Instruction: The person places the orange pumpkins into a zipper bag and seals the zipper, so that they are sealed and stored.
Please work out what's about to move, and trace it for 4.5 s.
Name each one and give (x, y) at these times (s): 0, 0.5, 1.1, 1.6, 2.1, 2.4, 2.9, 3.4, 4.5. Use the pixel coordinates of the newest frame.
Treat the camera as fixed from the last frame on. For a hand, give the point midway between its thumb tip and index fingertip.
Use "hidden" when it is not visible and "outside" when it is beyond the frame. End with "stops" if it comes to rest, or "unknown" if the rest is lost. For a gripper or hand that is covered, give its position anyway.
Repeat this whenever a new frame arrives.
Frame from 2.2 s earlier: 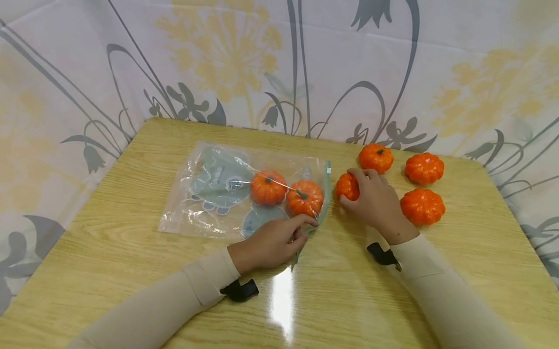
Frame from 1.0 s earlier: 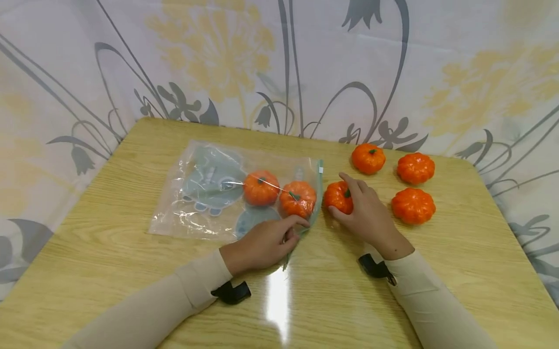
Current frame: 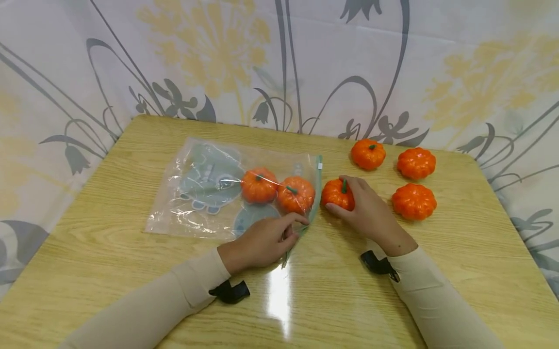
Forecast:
small orange pumpkin: (339, 196) (338, 196) (338, 197) (337, 197) (337, 198) (337, 195) (333, 196) (328, 198) (319, 204)
left hand: (306, 229) (304, 229) (305, 231) (306, 233) (302, 232) (300, 227) (300, 220) (300, 217) (305, 218)
right hand: (336, 191) (334, 190) (333, 191) (332, 192) (332, 191) (333, 188) (329, 188) (323, 194) (316, 203)

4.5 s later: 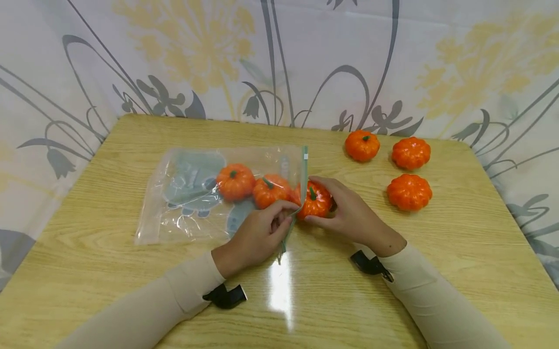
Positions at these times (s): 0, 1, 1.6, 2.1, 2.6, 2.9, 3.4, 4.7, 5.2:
small orange pumpkin: (313, 200) (309, 198) (308, 200) (306, 203) (305, 202) (304, 201) (303, 203) (298, 200) (296, 198)
left hand: (298, 214) (301, 218) (301, 215) (302, 218) (303, 221) (304, 226) (304, 226) (307, 230) (307, 230)

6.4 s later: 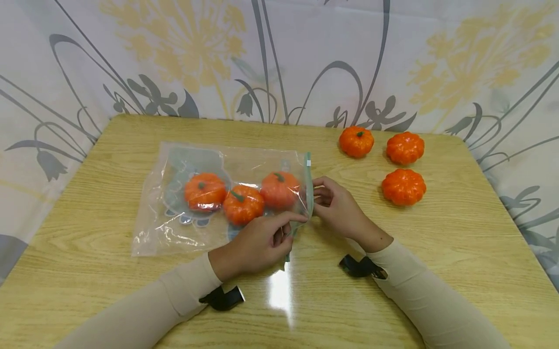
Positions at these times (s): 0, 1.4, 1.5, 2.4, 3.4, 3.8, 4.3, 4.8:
clear plastic zipper bag: (224, 199) (222, 194) (221, 192) (222, 179) stops
small orange pumpkin: (281, 190) (272, 177) stops
small orange pumpkin: (356, 142) (356, 142) (356, 142) (356, 142) (355, 142) (356, 141) (352, 146) (347, 154)
left hand: (302, 229) (292, 222) (290, 220) (285, 217) stops
right hand: (309, 195) (313, 194) (314, 193) (341, 163) (349, 138) (355, 137) (351, 145) (348, 154)

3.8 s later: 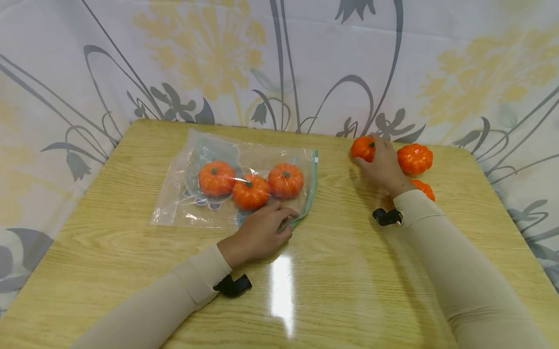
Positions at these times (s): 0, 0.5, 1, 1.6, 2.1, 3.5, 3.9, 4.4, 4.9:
small orange pumpkin: (367, 150) (362, 154) (357, 163) (353, 175) (350, 183) (336, 193) (332, 192) (327, 196) (324, 198)
right hand: (365, 146) (361, 153) (358, 162) (353, 174) (349, 184) (334, 190) (331, 188) (327, 192) (324, 197)

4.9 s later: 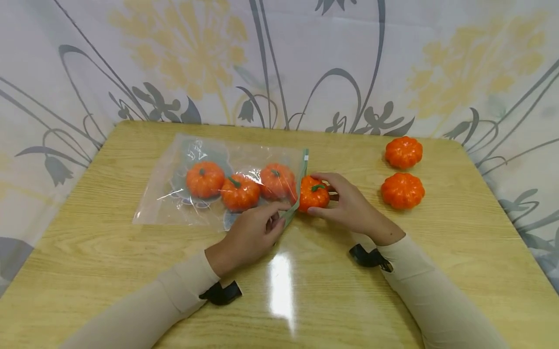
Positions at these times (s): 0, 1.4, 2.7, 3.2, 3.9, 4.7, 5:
small orange pumpkin: (311, 195) (303, 196) (299, 194) (296, 193) (294, 193) (287, 191) (283, 190)
left hand: (291, 215) (296, 218) (298, 222) stops

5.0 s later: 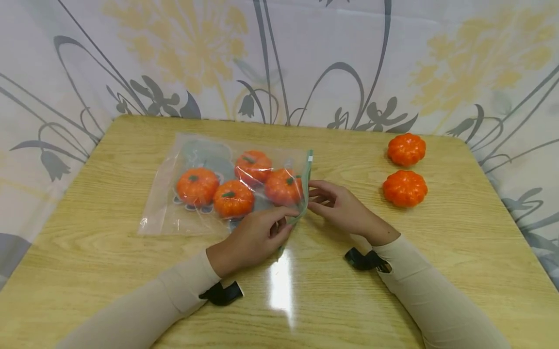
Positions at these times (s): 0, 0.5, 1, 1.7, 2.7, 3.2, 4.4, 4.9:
right hand: (306, 193) (306, 194) (308, 192) (317, 185) (345, 172) (360, 165) (389, 161) (384, 171)

